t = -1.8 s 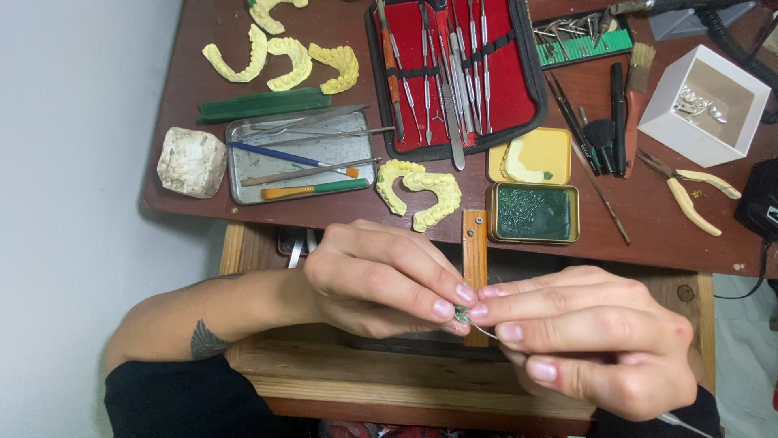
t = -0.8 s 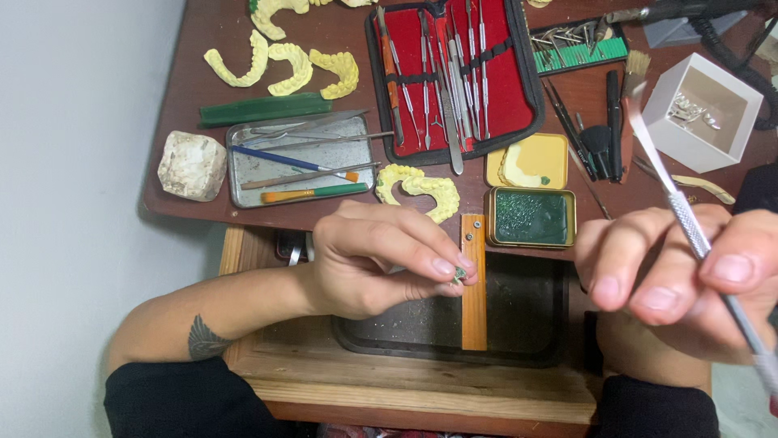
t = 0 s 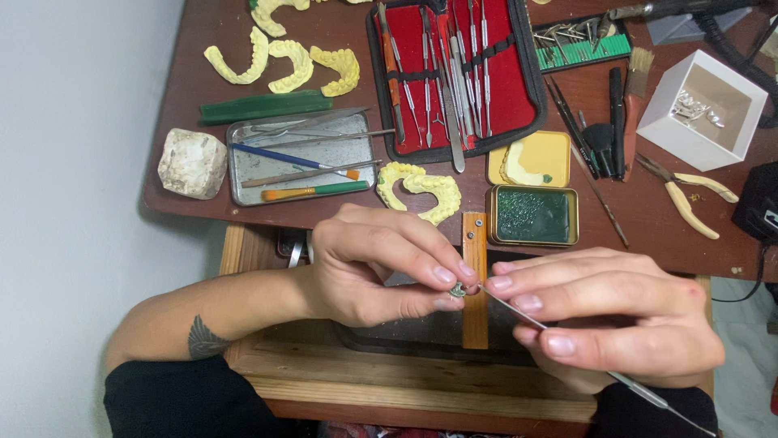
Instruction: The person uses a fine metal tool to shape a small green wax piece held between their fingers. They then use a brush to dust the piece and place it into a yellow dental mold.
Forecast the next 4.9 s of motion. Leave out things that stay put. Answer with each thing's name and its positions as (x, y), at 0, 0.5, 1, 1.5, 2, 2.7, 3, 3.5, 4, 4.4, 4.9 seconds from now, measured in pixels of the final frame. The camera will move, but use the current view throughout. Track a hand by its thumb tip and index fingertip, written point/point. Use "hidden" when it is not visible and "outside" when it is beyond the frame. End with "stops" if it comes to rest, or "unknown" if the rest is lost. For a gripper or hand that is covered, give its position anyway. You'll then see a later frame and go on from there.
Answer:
double-ended metal carving tool: (590, 359) (570, 368) (570, 368) (569, 364) (569, 360) (570, 361) (571, 363) (570, 361) (573, 359) (579, 360) (582, 358)
right hand: (538, 348)/(547, 340) (513, 343)/(519, 346) (508, 344)/(524, 344) (509, 343)/(520, 342) (514, 337)/(521, 341) (515, 334)/(521, 340) (512, 334)/(515, 341) (512, 330)/(521, 340) (513, 331)/(519, 337) (514, 331)/(523, 335) (519, 334)/(532, 335)

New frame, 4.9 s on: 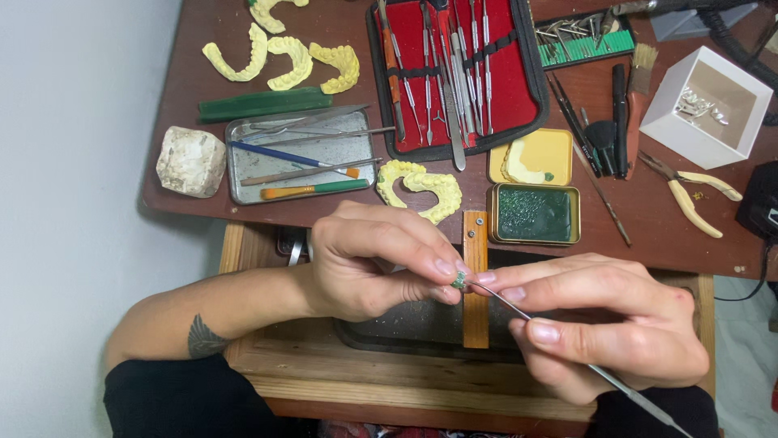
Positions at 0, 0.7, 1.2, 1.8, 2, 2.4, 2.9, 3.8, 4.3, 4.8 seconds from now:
double-ended metal carving tool: (583, 360) (588, 362) (582, 360) (575, 371) (574, 371) (577, 371) (584, 373) (577, 376) (569, 369) (571, 372)
left hand: (457, 304)/(447, 274) (458, 299)/(448, 272) (456, 297)/(446, 274) (443, 297)/(449, 294) (454, 305)/(445, 285) (457, 308)/(448, 289) (454, 308)/(445, 293) (459, 304)/(449, 282) (459, 300)/(450, 274) (461, 302)/(454, 276)
right hand: (520, 335)/(533, 337) (519, 327)/(531, 332) (517, 335)/(527, 334) (516, 352)/(528, 345) (516, 352)/(521, 346) (517, 353)/(525, 337) (518, 356)/(528, 348) (507, 334)/(540, 351) (497, 319)/(521, 336) (504, 321)/(526, 342)

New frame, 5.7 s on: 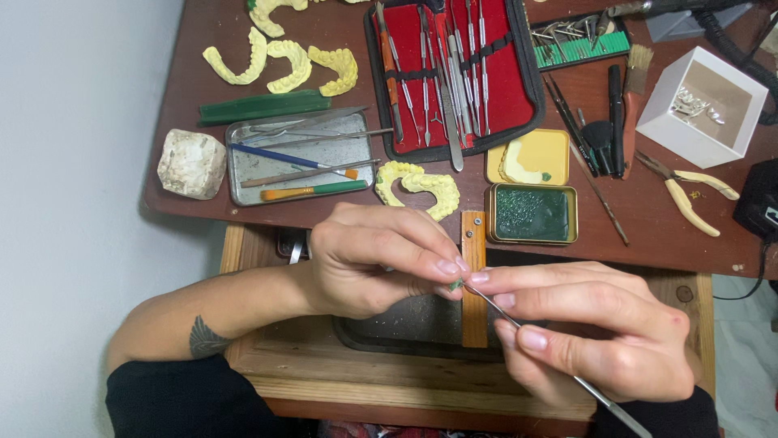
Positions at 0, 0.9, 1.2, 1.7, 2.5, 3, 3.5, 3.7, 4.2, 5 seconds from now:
double-ended metal carving tool: (568, 371) (565, 367) (574, 361) (580, 361) (558, 374) (551, 376) (551, 373) (555, 373) (563, 376) (579, 371)
left hand: (455, 299)/(451, 274) (457, 291)/(452, 265) (458, 296)/(451, 263) (457, 297)/(452, 274) (444, 289)/(446, 279) (440, 280)/(444, 280) (445, 282)/(449, 275) (450, 287)/(450, 274) stops
right hand: (499, 320)/(518, 341) (486, 319)/(509, 331) (506, 317)/(530, 329) (499, 323)/(534, 329) (491, 337)/(503, 343) (496, 353)/(504, 347) (494, 347)/(504, 350) (496, 340)/(508, 346) (496, 340)/(512, 353) (501, 330)/(524, 342)

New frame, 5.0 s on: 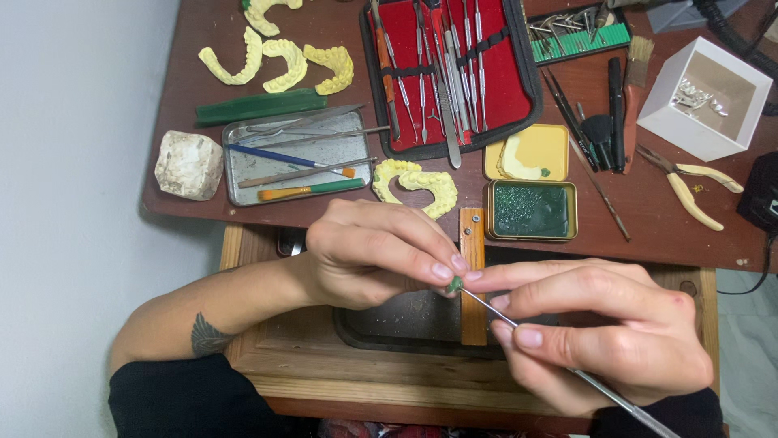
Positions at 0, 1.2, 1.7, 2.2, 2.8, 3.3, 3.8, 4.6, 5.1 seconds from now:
small green wax piece: (455, 283) (448, 283) (446, 283) (447, 282) (446, 281) hidden hidden hidden (457, 264)
double-ended metal carving tool: (574, 369) (568, 360) (558, 367) (561, 368) (565, 367) (630, 173) (463, 50) hidden hidden
left hand: (442, 285)/(448, 276) (456, 297)/(440, 283) (451, 297)/(437, 283) (453, 298)/(437, 284) (455, 300)/(435, 283) (469, 314)/(434, 313) (457, 288)/(454, 305) (470, 294)/(477, 289) (466, 286)/(444, 263)
right hand: (496, 328)/(518, 339) (499, 322)/(533, 336) (495, 320)/(508, 338) (499, 327)/(514, 344) (500, 327)/(515, 341) (569, 90)/(600, 107) (451, 37)/(460, 39) (618, 166)/(630, 141) (612, 133)/(617, 129)

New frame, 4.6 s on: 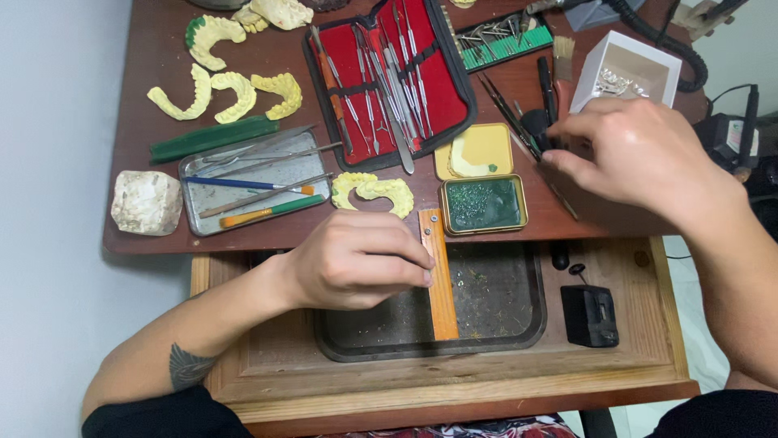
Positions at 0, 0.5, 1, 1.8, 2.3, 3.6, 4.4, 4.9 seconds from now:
small green wax piece: hidden (406, 257) hidden hidden (417, 264) (398, 260) (410, 250) (417, 244)
black soft dusting brush: (537, 127) (532, 121) (434, 244) (443, 258) (438, 288) (449, 268) (418, 239) (409, 270)
left hand: (418, 282)/(427, 279) (417, 277)/(392, 258) (416, 263)/(402, 250) (419, 271)/(411, 263) (418, 272)/(405, 267) (393, 271)/(396, 253) (403, 247)/(410, 237) (410, 246)/(419, 235)
right hand: (549, 157)/(557, 134) (542, 129)/(547, 125) (470, 276)/(451, 262) (475, 297)/(461, 275) (464, 309)/(454, 294) (463, 300)/(479, 286) (448, 279)/(452, 262) (438, 305)/(435, 286)

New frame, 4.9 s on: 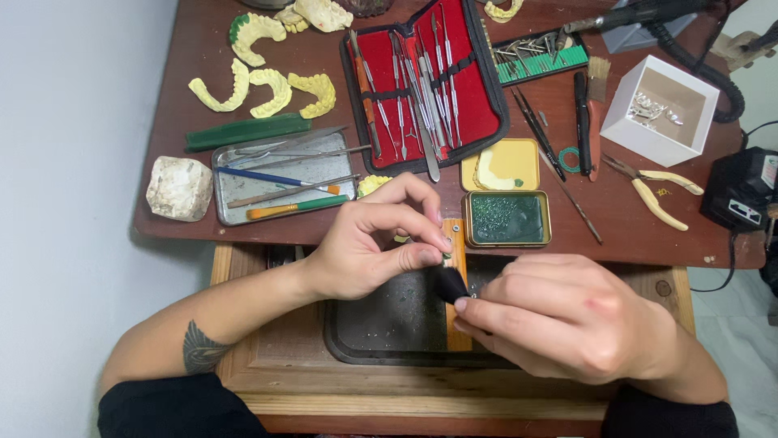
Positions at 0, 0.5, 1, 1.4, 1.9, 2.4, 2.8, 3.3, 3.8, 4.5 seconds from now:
small green wax piece: (446, 255) (434, 266) (441, 273) (448, 280) (424, 224) (416, 199) (414, 185) (422, 246) (420, 247) (438, 301)
black soft dusting brush: (456, 292) (503, 271) (466, 271) (466, 301) (565, 106) (551, 114) stops
yellow dental mold: (423, 199) (423, 199) (423, 199) (423, 199) (423, 199) (423, 199) (419, 215) (441, 218) (436, 216) (518, 273)
left hand: (438, 257)/(449, 246) (428, 279)/(429, 260) (428, 280)/(425, 261) (441, 286)/(429, 271) (415, 228)/(406, 214) (409, 208)/(409, 196) (408, 192)/(406, 174) (424, 256)/(417, 243) (418, 266)/(402, 247) (420, 311)/(422, 314)
right hand: (465, 321)/(464, 302) (495, 295)/(517, 289) (478, 318)/(487, 305) (470, 337)/(477, 317) (575, 120)/(592, 119) (478, 167)/(498, 157) (426, 207)/(433, 198) (444, 267)/(464, 213) (445, 279)/(470, 238) (474, 244)/(518, 267)

